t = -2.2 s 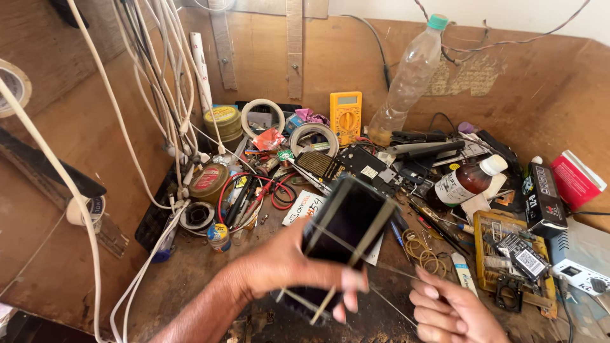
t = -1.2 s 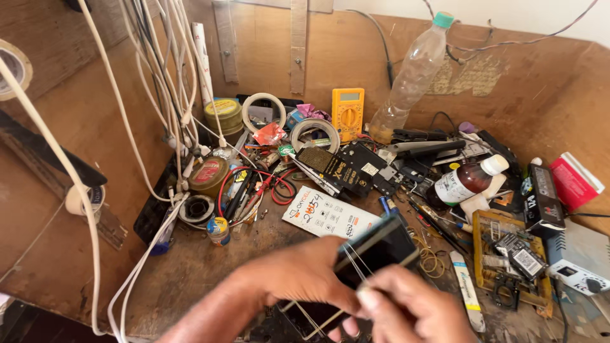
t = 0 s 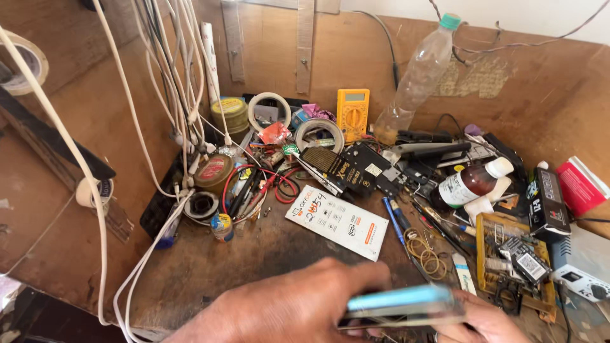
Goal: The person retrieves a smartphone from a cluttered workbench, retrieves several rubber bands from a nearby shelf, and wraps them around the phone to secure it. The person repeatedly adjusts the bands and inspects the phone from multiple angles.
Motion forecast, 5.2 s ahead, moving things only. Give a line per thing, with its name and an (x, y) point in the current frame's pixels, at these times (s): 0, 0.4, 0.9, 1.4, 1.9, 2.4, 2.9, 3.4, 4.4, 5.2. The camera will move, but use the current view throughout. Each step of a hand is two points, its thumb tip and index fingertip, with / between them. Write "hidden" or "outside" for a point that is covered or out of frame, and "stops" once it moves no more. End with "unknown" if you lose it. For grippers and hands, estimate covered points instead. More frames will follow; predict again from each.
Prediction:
light blue smartphone: (396, 309) (398, 320) (393, 303) (373, 296) (354, 270) (355, 226) (339, 215) (345, 217) (349, 219) (355, 222)
tan rubber band: (400, 322) (418, 298) (398, 297) (371, 295) (365, 247) (360, 210) (343, 209) (347, 207) (352, 208) (358, 212)
left hand: (371, 340)/(370, 311) outside/(363, 303) (373, 338)/(371, 287) outside/(379, 296) (368, 265)/(357, 246) (362, 261)/(355, 230) (339, 229)/(354, 224) (345, 230)/(355, 231) (355, 236)/(360, 233) (363, 250)/(365, 231)
right hand: (446, 298)/(433, 300) (462, 288)/(438, 292) (404, 305)/(404, 306) (461, 276)/(457, 252) (404, 222)/(391, 226) (388, 169)/(377, 187) (354, 201)/(357, 192) (356, 200)/(359, 194) (362, 208)/(365, 203) (369, 217)/(373, 212)

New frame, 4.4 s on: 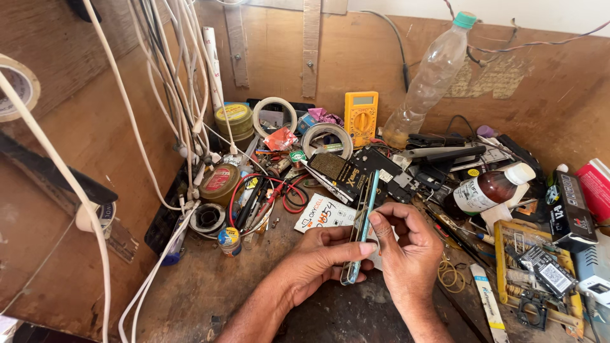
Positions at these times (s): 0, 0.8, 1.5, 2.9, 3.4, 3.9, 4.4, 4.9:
light blue smartphone: (360, 229) (367, 232) (382, 235) (408, 242) (406, 244) (398, 245) (393, 248) (411, 257)
tan rubber band: (363, 216) (370, 221) (383, 227) (412, 236) (409, 241) (402, 243) (398, 247) (416, 248)
left hand: (368, 247)/(372, 242) (377, 262)/(377, 240) (388, 284)/(368, 230) (440, 298)/(402, 196) (433, 299)/(400, 218) (420, 287)/(383, 204) (411, 287)/(379, 204) (448, 336)/(387, 224)
right hand: (373, 216)/(377, 211) (382, 227)/(386, 221) (439, 192)/(403, 193) (442, 203)/(412, 207) (440, 206)/(413, 209) (435, 205)/(402, 205) (432, 205)/(403, 204) (441, 204)/(420, 207)

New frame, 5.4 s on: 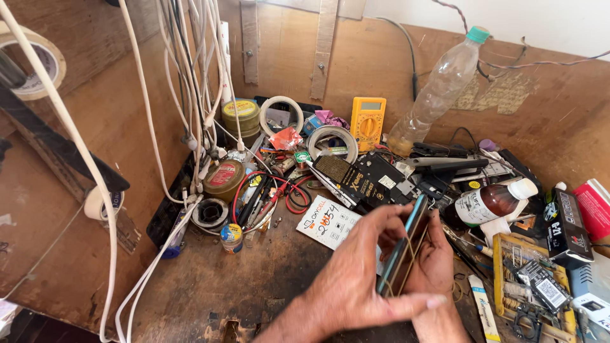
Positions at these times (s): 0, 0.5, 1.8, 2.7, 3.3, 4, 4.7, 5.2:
light blue smartphone: (404, 248) (402, 246) (363, 221) (357, 223) (358, 223) (358, 225) (367, 226) (357, 227)
tan rubber band: (409, 244) (407, 245) (360, 216) (359, 216) (359, 218) (358, 221) (363, 228) (357, 224)
left hand: (426, 311)/(395, 213) (422, 299)/(392, 206) (376, 258)/(356, 225) (372, 254)/(357, 234) (371, 255)/(356, 232) (372, 261)/(355, 226) (379, 274)/(341, 219) (375, 266)/(343, 224)
right hand: (437, 211)/(413, 208) (435, 217)/(406, 211) (432, 193)/(407, 187) (373, 232)/(379, 219) (374, 235)/(380, 222) (384, 234)/(385, 224) (400, 237)/(387, 229) (387, 243)/(383, 232)

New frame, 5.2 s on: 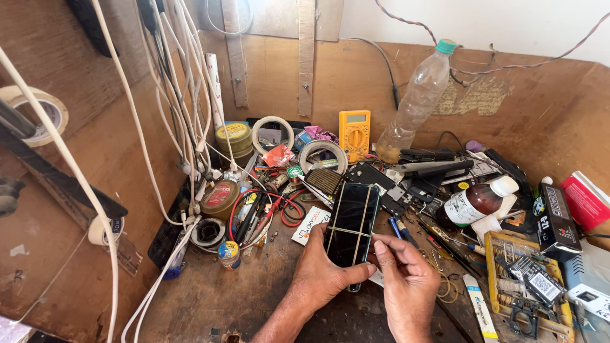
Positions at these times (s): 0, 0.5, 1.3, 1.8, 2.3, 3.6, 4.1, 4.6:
light blue smartphone: (350, 234) (378, 246) (390, 261) (388, 264) (360, 266) (340, 280) (344, 279) (333, 280)
tan rubber band: (350, 232) (374, 251) (392, 264) (389, 265) (362, 262) (341, 275) (345, 273) (334, 275)
tan rubber band: hidden hidden hidden hidden hidden (441, 258) (385, 237) (375, 240)
left hand: (369, 271)/(337, 232) (382, 300)/(346, 235) (406, 314)/(360, 214) (399, 319)/(357, 225) (332, 202)/(355, 222) (333, 199)/(381, 232) (339, 205)/(379, 234) (332, 207)/(374, 234)
right hand: (380, 247)/(376, 237) (435, 205)/(385, 200) (440, 214)/(394, 205) (437, 211)/(391, 204) (405, 199)/(365, 206) (442, 258)/(450, 261) (393, 236)/(387, 225) (381, 243)/(377, 244)

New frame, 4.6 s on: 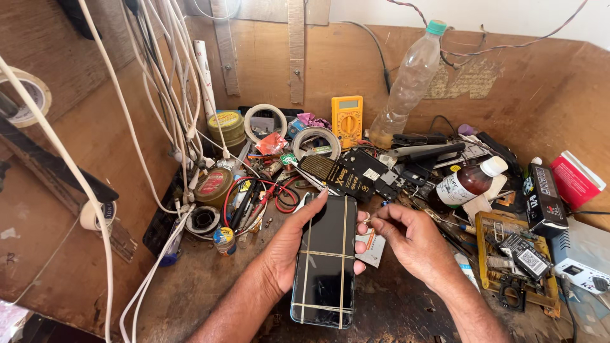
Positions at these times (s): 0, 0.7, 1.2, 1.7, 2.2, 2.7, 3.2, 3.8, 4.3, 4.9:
light blue smartphone: (325, 260) (332, 268) (328, 256) (345, 262) (380, 269) (342, 269) (343, 266) (386, 280) (379, 261) (372, 275)
tan rubber band: (326, 254) (337, 276) (334, 259) (337, 267) (339, 275) (342, 282) (348, 277) hidden hidden hidden
tan rubber band: (367, 222) (371, 208) (370, 219) (375, 243) (394, 283) (376, 245) (402, 237) (406, 294) (392, 252) (403, 256)
left hand: (322, 189)/(365, 214) (382, 274)/(372, 265) (367, 240)/(379, 238) (390, 283)/(397, 269) (366, 302)/(349, 288) (379, 285)/(384, 275) (387, 262)/(400, 249) (375, 300)/(385, 269) (355, 274)/(357, 252) (418, 312)/(422, 295)
right hand: (372, 224)/(369, 226) (400, 202)/(376, 194) (411, 236)/(407, 262) (406, 231)/(411, 254) (401, 229)/(405, 252) (394, 272)/(394, 290) (455, 274)/(440, 280) (419, 248)/(425, 264) (419, 248)/(413, 265) (465, 267)/(451, 278)

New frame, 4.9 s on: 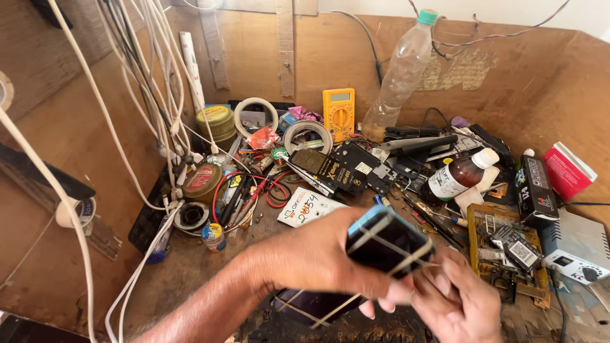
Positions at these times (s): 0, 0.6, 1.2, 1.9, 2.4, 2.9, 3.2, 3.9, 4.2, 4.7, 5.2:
light blue smartphone: (357, 267) (383, 287) (334, 270) (379, 278) (336, 293) (385, 264) (373, 257) (342, 280) (347, 278) (363, 286) (365, 275)
tan rubber band: hidden hidden (340, 284) hidden hidden hidden hidden (346, 294) (354, 291) hidden hidden
tan rubber band: (393, 248) (389, 270) (387, 244) (403, 301) (397, 307) (391, 276) (387, 256) (370, 236) (366, 232) (369, 247) (374, 235)
left hand: (403, 302)/(407, 286) (345, 314)/(350, 287) (382, 280)/(392, 262) (384, 311)/(392, 276) (361, 298)/(362, 273) (358, 285)/(356, 259) (358, 288)/(356, 257) (378, 273)/(394, 264) (383, 275)/(389, 266) (391, 283)/(385, 261) (388, 271)/(370, 254)
right hand: (453, 257)/(440, 269) (400, 260)/(405, 280) (413, 280)/(413, 289) (415, 258)/(417, 275) (393, 252)/(396, 282) (398, 270)/(410, 258) (408, 266)/(427, 257) (409, 257)/(411, 234) (410, 246)/(412, 223) (373, 242)/(372, 222) (392, 243)/(394, 237)

